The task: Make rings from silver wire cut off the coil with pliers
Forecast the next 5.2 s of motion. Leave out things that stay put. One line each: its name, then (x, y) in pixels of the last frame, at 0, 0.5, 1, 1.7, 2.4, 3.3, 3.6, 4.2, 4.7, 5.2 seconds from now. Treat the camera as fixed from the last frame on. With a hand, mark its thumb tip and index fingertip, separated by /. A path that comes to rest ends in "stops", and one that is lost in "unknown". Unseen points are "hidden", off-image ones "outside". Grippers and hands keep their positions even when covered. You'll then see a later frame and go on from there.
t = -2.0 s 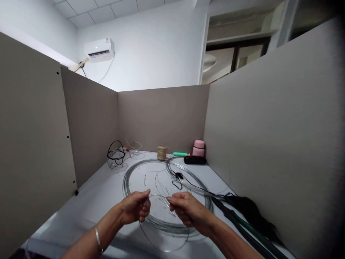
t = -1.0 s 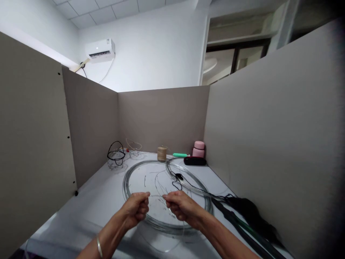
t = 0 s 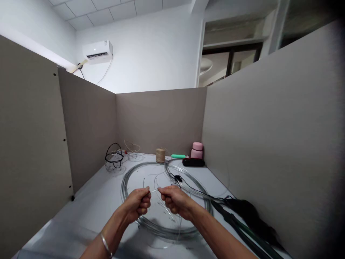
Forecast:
thin silver wire ring: (158, 218) (161, 216) (153, 215) (157, 214) (160, 205) (156, 215) (155, 215) (157, 220) (154, 214) (157, 219)
left hand: (150, 187)/(146, 197) (149, 187)/(148, 199) (144, 184)/(137, 196) (144, 183)/(137, 194) (147, 183)/(143, 195) stops
right hand: (159, 188)/(164, 196) (164, 190)/(168, 198) (161, 189)/(162, 198) (161, 187)/(167, 194) (171, 185)/(179, 197) (162, 189)/(170, 197) (159, 187)/(168, 195) (157, 188)/(163, 197) (162, 185)/(165, 195) (157, 186)/(167, 197)

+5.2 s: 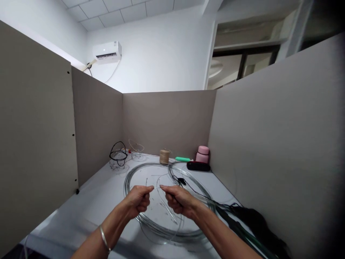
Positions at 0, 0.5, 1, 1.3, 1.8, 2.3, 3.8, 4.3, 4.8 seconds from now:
left hand: (155, 186)/(144, 193) (154, 184)/(144, 192) (152, 186)/(143, 193) (153, 187)/(142, 193) (157, 187)/(146, 191) (150, 194)/(145, 203) (150, 188)/(143, 198) (147, 187)/(144, 194) (148, 186)/(141, 195)
right hand: (161, 185)/(171, 197) (163, 184)/(171, 196) (163, 185)/(170, 195) (161, 189)/(170, 197) (158, 190)/(167, 198) (160, 192)/(167, 201) (158, 188)/(164, 195) (159, 185)/(163, 191) (159, 188)/(162, 196)

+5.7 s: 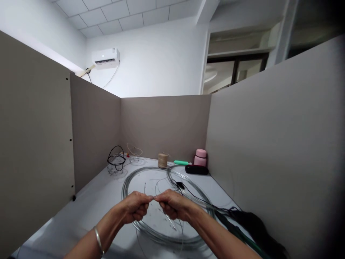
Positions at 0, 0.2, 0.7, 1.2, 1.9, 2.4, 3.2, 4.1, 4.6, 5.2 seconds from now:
thin silver wire ring: (159, 229) (149, 204) (151, 206) (152, 207) (154, 223) (152, 218) (150, 205) (125, 191) (131, 203) (134, 203)
left hand: (152, 194)/(144, 201) (138, 177)/(133, 190) (139, 186)/(133, 195) (142, 185)/(137, 197) (152, 192)/(144, 199) (151, 189)/(143, 196) (140, 179)/(134, 188) (112, 177)/(114, 183) (117, 184)/(114, 198) (118, 186)/(115, 201)
right hand: (154, 196)/(162, 202) (162, 187)/(161, 194) (163, 187)/(164, 192) (164, 187)/(170, 197) (155, 193)/(162, 199) (155, 189)/(159, 198) (159, 180)/(162, 190) (138, 189)/(138, 191) (148, 183)/(148, 193) (147, 181)/(155, 196)

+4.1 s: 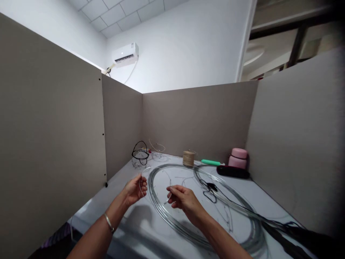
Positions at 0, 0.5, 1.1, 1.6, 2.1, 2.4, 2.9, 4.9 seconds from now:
thin silver wire ring: (154, 188) (162, 200) (165, 201) (167, 205) (163, 194) (171, 202) (174, 178) (173, 180)
left hand: (141, 173)/(143, 179) (146, 180)/(145, 193) (147, 182)/(146, 196) (149, 185)/(149, 198) (147, 178)/(150, 180) (155, 184)/(156, 186) (166, 165)/(167, 168) (163, 170)/(165, 173)
right hand: (169, 188)/(169, 190) (179, 183)/(179, 193) (178, 181)/(188, 198) (176, 182)/(185, 194) (177, 190)/(175, 190) (183, 193)/(182, 192) (189, 175)/(186, 176) (207, 215)/(209, 220)

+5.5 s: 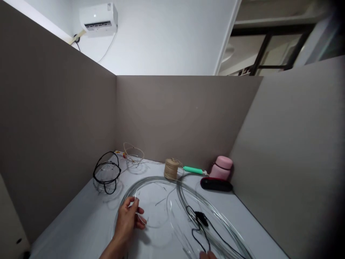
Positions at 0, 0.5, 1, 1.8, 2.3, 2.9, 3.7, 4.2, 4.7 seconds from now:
thin silver wire ring: (151, 204) (160, 208) (165, 238) (158, 236) (159, 242) (157, 250) (152, 226) (154, 228) (147, 241)
left hand: (138, 198)/(136, 200) (145, 201)/(143, 206) (147, 206)/(145, 219) (144, 204)/(141, 215) (145, 204)/(144, 215) (150, 211)/(146, 224) (138, 197)/(137, 208) (138, 201)/(135, 209) (139, 210)/(137, 211)

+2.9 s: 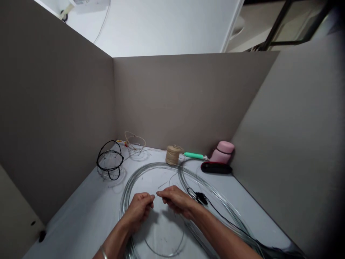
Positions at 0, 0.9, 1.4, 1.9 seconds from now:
thin silver wire ring: (163, 226) (156, 206) (159, 208) (153, 219)
left hand: (155, 194)/(151, 205) (143, 182)/(142, 191) (143, 185)/(140, 192) (144, 193)/(142, 194)
right hand: (158, 192)/(165, 201) (171, 196)/(168, 199) (174, 193)/(176, 206) unknown

